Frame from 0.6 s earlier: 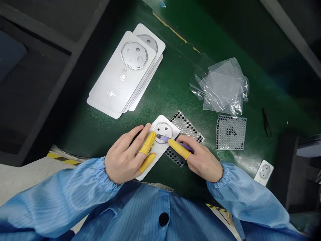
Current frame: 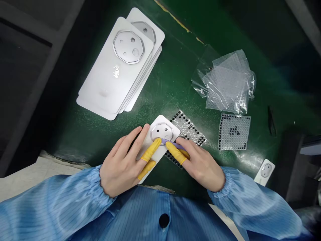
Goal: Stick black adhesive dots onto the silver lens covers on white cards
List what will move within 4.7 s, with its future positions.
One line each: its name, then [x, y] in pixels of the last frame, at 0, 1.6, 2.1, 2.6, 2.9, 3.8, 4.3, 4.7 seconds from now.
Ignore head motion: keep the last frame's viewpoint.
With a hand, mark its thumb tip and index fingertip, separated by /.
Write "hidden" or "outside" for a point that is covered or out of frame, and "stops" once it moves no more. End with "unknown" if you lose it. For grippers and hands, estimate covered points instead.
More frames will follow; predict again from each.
white card with silver lens cover: [156, 147] [144, 148] hidden hidden [276, 200] [306, 218] stops
purple tweezers: [175, 145] [251, 135] [275, 146] [299, 171] stops
clear sheet of black adhesive dots: [185, 136] [185, 136] [185, 136] [185, 136] [185, 136] [181, 146] [192, 180] [191, 177]
left hand: [152, 159]/[152, 144] [147, 145]/[140, 113] unknown
right hand: [182, 154]/[171, 149] [245, 145]/[246, 126] [265, 150]/[269, 141] [305, 207]/[296, 172] [295, 198]/[310, 180] [193, 159]/[192, 152] [202, 163]/[195, 158] [201, 166]/[192, 162]

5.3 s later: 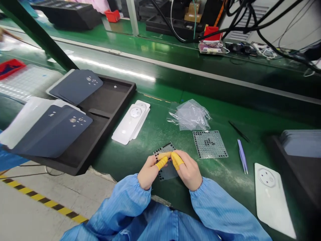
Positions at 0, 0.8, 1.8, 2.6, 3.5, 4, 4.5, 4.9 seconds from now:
clear sheet of black adhesive dots: [167, 161] [163, 153] [163, 153] [163, 153] [167, 150] [169, 162] [173, 159] [177, 148]
white card with silver lens cover: [128, 123] [127, 122] [176, 174] [177, 173] [138, 174] [161, 181] [146, 164] [160, 176]
left hand: [172, 159]/[173, 155] [146, 132]/[138, 121] [183, 177]/[181, 160] [184, 179]/[180, 162] [143, 157]/[143, 156] [165, 167]/[167, 161] [148, 157]/[147, 145] [161, 175]/[163, 159]
right hand: [178, 162]/[170, 160] [180, 156]/[177, 153] [190, 176]/[182, 169] [189, 180]/[181, 163] [173, 161]/[169, 153] [169, 163]/[163, 159] [173, 154]/[171, 153] [169, 164]/[164, 161]

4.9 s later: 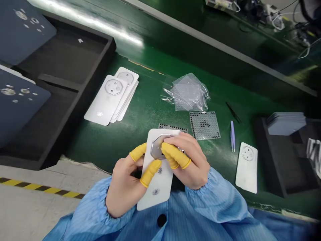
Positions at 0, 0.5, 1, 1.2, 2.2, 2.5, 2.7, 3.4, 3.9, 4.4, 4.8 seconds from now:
clear sheet of black adhesive dots: [173, 129] [173, 129] [173, 129] [173, 129] [173, 129] [173, 129] [173, 129] [173, 129] [173, 129] [175, 140] [177, 147]
white card with silver lens cover: [159, 169] [165, 173] [167, 168] [167, 167] [167, 169] [165, 163] [164, 165] [183, 162] [246, 165] [249, 168] [249, 168]
left hand: [159, 164]/[161, 147] [169, 172]/[168, 166] [170, 167]/[169, 156] [170, 160]/[169, 146] [171, 161]/[174, 165] [170, 156]/[175, 149] [171, 156]/[174, 151] [176, 154]/[174, 142] [152, 142]/[151, 132] [163, 145]/[159, 141] [167, 149]/[168, 149]
right hand: [168, 153]/[164, 152] [176, 169]/[167, 156] [180, 166]/[176, 147] [183, 152]/[197, 128] [181, 159]/[191, 138] [179, 158]/[188, 139] [177, 157]/[182, 138] [193, 152]/[202, 130] [234, 151]/[246, 139] [171, 154]/[168, 144] [174, 149]/[165, 145]

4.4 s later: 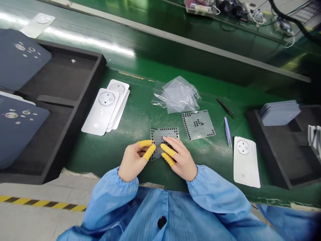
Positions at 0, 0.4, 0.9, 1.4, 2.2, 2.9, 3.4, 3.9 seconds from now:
clear sheet of black adhesive dots: [165, 143] [166, 149] [161, 156] [151, 138] stops
white card with silver lens cover: [101, 111] [101, 111] [101, 111] [102, 112] [160, 164] [158, 162] [155, 167] [156, 162]
left hand: [156, 148]/[153, 145] [160, 152]/[162, 152] [141, 141]/[143, 133] [106, 112]/[95, 100] [164, 164]/[163, 148] [160, 168]/[162, 160] [162, 165]/[162, 149] [164, 155]/[160, 142]
right hand: [166, 156]/[161, 148] [167, 151]/[157, 148] [166, 143]/[162, 141] [164, 147]/[160, 146] [174, 161]/[162, 154] [166, 163]/[156, 151] [174, 159]/[159, 149] [176, 140]/[170, 134]

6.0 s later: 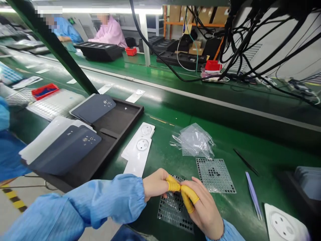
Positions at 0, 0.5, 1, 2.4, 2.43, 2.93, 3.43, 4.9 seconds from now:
clear sheet of black adhesive dots: [176, 206] [178, 174] [178, 174] [178, 174] [178, 174] hidden hidden [177, 191]
white card with silver lens cover: [135, 96] [137, 91] [139, 85] [175, 208] [175, 207] [180, 214] [178, 215] [130, 189]

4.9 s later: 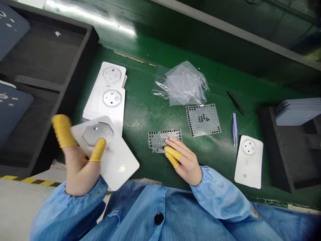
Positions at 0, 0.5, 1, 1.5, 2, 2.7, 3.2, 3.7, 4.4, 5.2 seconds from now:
clear sheet of black adhesive dots: [165, 141] [170, 146] [170, 148] [174, 147] [174, 147] [174, 147] [174, 147] [174, 147] [169, 146] [171, 154]
white card with silver lens cover: [107, 151] [150, 170] [152, 165] [142, 180] [156, 184] [167, 186] [255, 172] [286, 172] stops
left hand: [107, 140]/[81, 115] [160, 155]/[163, 152] [159, 152]/[161, 143] [156, 168]/[154, 152] [165, 176]/[170, 160] [170, 157]/[168, 144] [155, 145]/[151, 125] [113, 128]/[106, 114] [165, 146]/[151, 126] [165, 154]/[165, 138]
right hand: [169, 157]/[163, 150] [174, 159]/[169, 155] [170, 142]/[166, 142] [166, 155]/[161, 155] [170, 178]/[160, 161] [177, 152]/[191, 122] [226, 150]/[245, 132] [228, 153]/[238, 140] [173, 156]/[170, 149] [178, 138]/[174, 135]

